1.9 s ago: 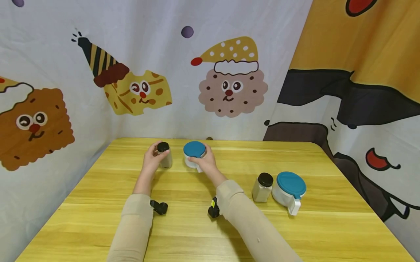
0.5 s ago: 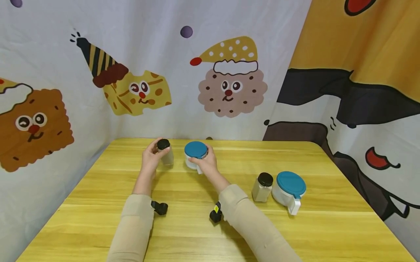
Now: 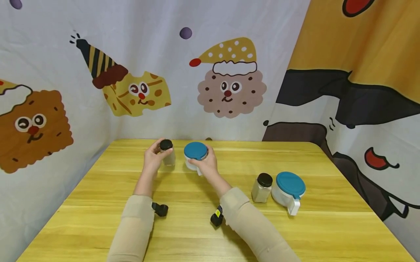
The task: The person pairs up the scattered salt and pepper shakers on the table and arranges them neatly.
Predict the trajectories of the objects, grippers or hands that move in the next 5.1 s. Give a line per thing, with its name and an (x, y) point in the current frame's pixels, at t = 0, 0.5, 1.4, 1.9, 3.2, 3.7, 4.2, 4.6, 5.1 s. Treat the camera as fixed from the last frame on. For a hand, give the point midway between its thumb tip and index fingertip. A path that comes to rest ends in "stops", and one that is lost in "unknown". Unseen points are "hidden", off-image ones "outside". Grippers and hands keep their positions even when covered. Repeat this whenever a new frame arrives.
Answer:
glass shaker with black cap: (167, 153) (168, 153) (170, 151) (171, 152) (175, 158) (175, 161) (178, 164) (180, 167) (183, 170)
white seasoning pot with blue lid: (196, 156) (195, 158) (194, 159) (197, 159) (204, 163) (206, 165) (208, 168) (210, 169) (210, 172)
left hand: (168, 143) (169, 143) (171, 142) (173, 143) (176, 150) (177, 153) (181, 156) (183, 160) (187, 163)
right hand: (197, 152) (196, 153) (195, 154) (199, 154) (205, 159) (208, 161) (209, 163) (211, 165) (211, 168)

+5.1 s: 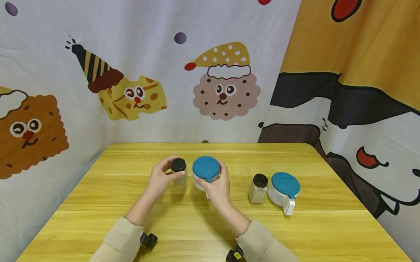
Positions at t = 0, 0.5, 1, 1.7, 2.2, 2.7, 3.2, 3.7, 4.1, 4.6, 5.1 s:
glass shaker with black cap: (179, 172) (181, 175) (183, 177) (184, 179) (184, 181) (185, 182) (185, 183) stops
white seasoning pot with blue lid: (206, 173) (208, 175) (209, 178) (210, 180) (210, 183) (210, 184) (209, 187) stops
left hand: (183, 165) (185, 168) (187, 170) (188, 173) (189, 174) (189, 175) (189, 176) (189, 177) stops
right hand: (207, 169) (209, 171) (211, 173) (211, 177) (212, 179) (211, 180) (211, 182) (211, 183) stops

